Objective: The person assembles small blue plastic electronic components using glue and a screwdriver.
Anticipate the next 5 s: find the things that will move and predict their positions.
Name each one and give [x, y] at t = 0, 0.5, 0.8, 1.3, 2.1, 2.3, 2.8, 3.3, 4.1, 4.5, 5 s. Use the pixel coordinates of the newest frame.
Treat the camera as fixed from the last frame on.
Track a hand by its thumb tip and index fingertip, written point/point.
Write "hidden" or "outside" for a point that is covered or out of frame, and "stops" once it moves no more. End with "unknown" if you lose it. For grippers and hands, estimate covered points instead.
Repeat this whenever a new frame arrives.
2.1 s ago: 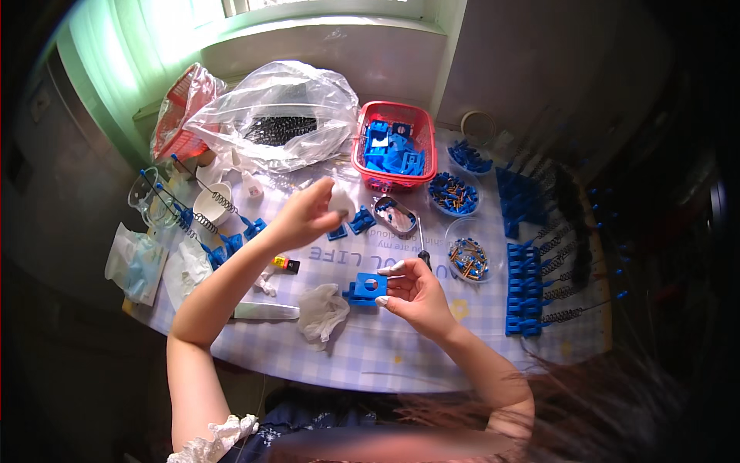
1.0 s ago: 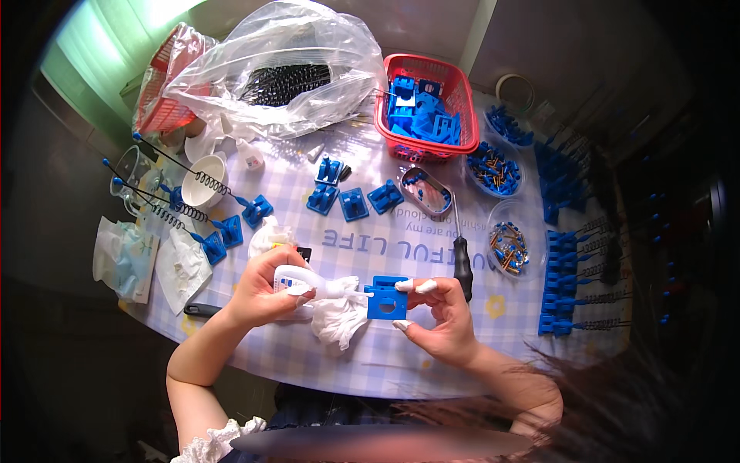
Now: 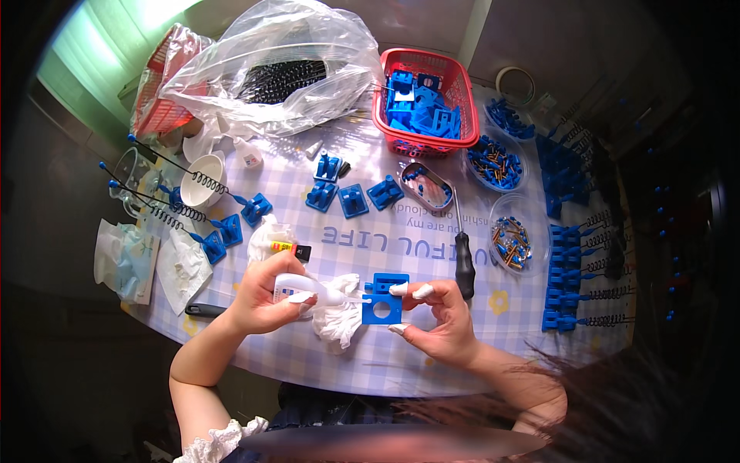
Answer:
small white glue bottle: [304, 291] [304, 290] [300, 288] [308, 299] [306, 299] [304, 294] [304, 299] [303, 287] [318, 302] [323, 302] [327, 305]
left hand: [306, 306]/[302, 288] [307, 305]/[299, 289] [307, 302]/[299, 286] [312, 309]/[305, 294] [313, 308]/[305, 293] [313, 309]/[301, 289] [311, 311]/[305, 294] [308, 300]/[301, 283] [325, 313]/[315, 292] [330, 316]/[319, 293] [333, 320]/[322, 297]

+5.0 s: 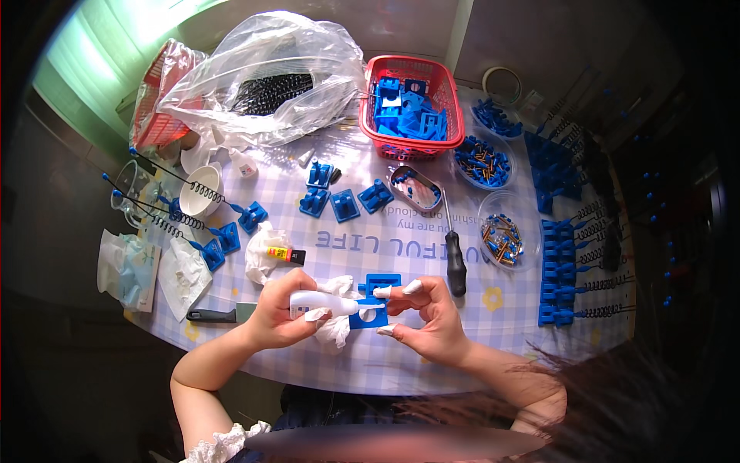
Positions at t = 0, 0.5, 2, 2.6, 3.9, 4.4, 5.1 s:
small white glue bottle: [320, 304] [320, 308] [337, 166] [349, 164] [354, 173] stops
blue plastic plate with round hole: [368, 313] [368, 312] [385, 285] [384, 286] [394, 290] [421, 272] [421, 276]
left hand: [328, 320]/[317, 298] [329, 325]/[317, 304] [343, 182]/[327, 164] [343, 177]/[339, 147] [371, 310]/[372, 275] [362, 304]/[368, 264] [369, 305]/[373, 272]

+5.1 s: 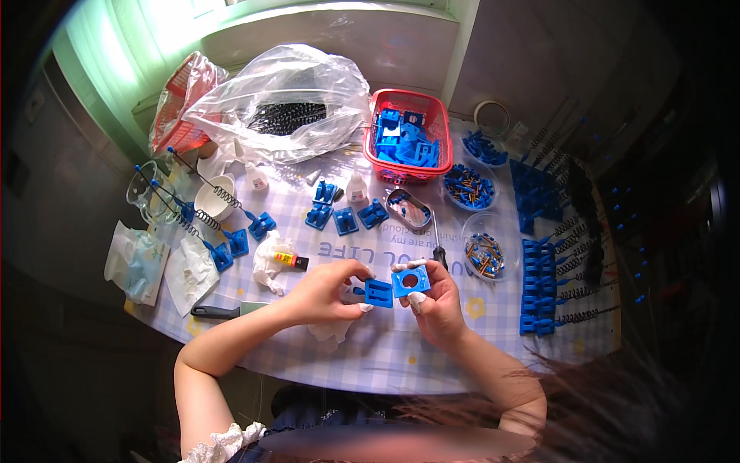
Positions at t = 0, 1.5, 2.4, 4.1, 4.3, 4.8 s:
blue plastic plate with round hole: [410, 281] [387, 309] stops
blue slotted plastic base with stem: [377, 294] [373, 309] stops
left hand: [363, 308]/[368, 279] [367, 325]/[377, 290] [364, 327]/[375, 297] stops
right hand: [411, 297]/[413, 264] [400, 329]/[394, 299] stops

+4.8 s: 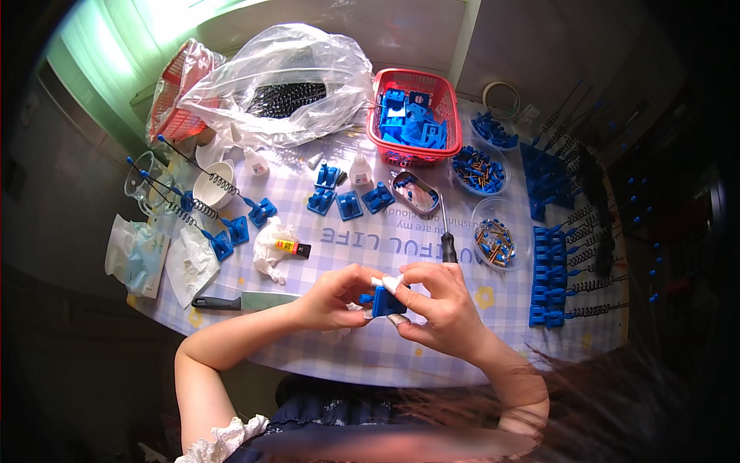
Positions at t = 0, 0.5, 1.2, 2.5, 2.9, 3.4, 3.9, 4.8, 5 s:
blue plastic plate with round hole: [388, 302] [388, 301] [390, 301] [383, 288] [387, 282] [388, 280] [387, 283] stops
blue slotted plastic base with stem: [376, 301] [375, 300] [376, 299] [376, 287] [381, 281] [382, 280] [380, 281] [379, 287] [379, 286]
left hand: [372, 322]/[377, 289] [371, 322]/[377, 290] [370, 318]/[377, 288] [363, 303]/[368, 275] [364, 295]/[375, 264] [360, 287]/[384, 261] [374, 291]/[385, 265] [374, 293]/[387, 271] [373, 292]/[388, 271]
right hand: [403, 318]/[394, 290] [403, 317]/[394, 291] [404, 316]/[396, 290] [424, 274]/[407, 273] [413, 279]/[403, 279] [411, 278]/[407, 277] [408, 283]/[406, 279] [403, 284]/[403, 284] [403, 284]/[402, 284]

